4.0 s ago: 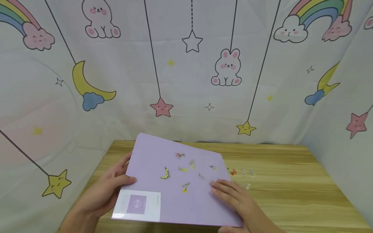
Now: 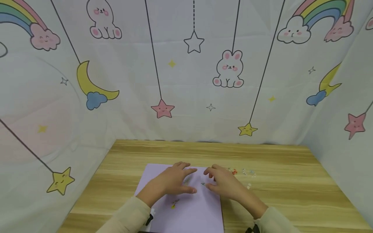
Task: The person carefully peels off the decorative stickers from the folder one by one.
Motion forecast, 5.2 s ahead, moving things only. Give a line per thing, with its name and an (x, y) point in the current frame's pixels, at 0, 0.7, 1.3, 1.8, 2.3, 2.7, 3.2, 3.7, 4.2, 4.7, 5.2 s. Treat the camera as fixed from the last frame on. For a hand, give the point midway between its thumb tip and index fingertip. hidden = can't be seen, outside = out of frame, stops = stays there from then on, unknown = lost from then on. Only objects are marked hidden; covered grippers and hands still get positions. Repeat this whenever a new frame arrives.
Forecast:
yellow flower sticker with dark leaves: (204, 184) (204, 184) (203, 184) (203, 184) (204, 183) (206, 182) (211, 181) (220, 180) (231, 180) (238, 191) (239, 196)
left hand: (193, 179) (198, 185) stops
right hand: (203, 179) (200, 184) (201, 184) (201, 184) (201, 183) (203, 180) (206, 178) (216, 175) (227, 176) (233, 187) (234, 191)

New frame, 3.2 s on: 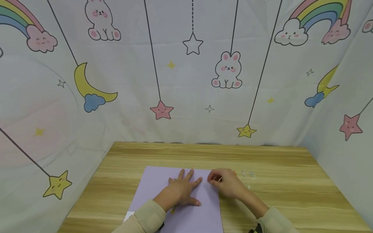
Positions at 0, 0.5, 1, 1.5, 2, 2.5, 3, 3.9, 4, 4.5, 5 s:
yellow flower sticker with dark leaves: (210, 183) (220, 182) (231, 182) (238, 193) (239, 198) (239, 197) (239, 197) (240, 198) (240, 197) hidden hidden
right hand: (206, 180) (215, 177) (227, 178) (233, 188) (233, 193) (233, 193) (233, 192) (234, 191) (234, 191) (225, 185) (205, 184)

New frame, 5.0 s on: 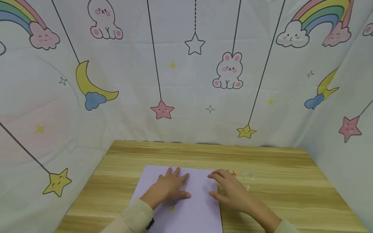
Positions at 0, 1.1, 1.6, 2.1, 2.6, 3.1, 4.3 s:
left hand: (187, 184) (179, 184) stops
right hand: (205, 184) (184, 180) stops

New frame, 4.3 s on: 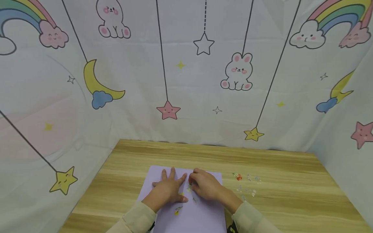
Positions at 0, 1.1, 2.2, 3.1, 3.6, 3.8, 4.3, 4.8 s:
pale yellow flower sticker: (190, 188) (190, 188) (192, 186) (206, 184) (216, 181) (220, 181) (230, 181) (235, 182)
right hand: (188, 185) (188, 185) (191, 183) (202, 179) (211, 177) (214, 177) (223, 176) (229, 178)

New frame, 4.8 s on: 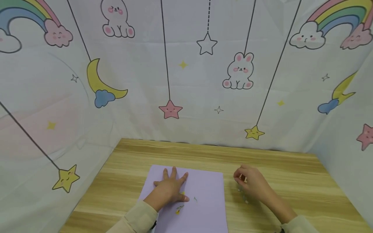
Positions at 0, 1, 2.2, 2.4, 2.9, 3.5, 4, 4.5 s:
right hand: (230, 178) (233, 181) (235, 180) (234, 177) (225, 176) (207, 181) (194, 185) (189, 195)

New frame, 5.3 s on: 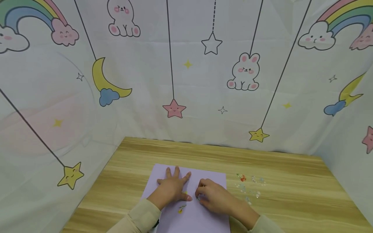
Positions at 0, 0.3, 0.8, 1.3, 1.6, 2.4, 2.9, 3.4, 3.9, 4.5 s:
tiny green sprig sticker: (198, 198) (198, 198) (198, 198) (198, 197) (198, 198) (199, 199) (202, 199) (205, 197) (208, 194) (216, 192)
right hand: (195, 198) (194, 198) (196, 198) (195, 197) (196, 196) (195, 197) (198, 196) (201, 194) (203, 191) (213, 189)

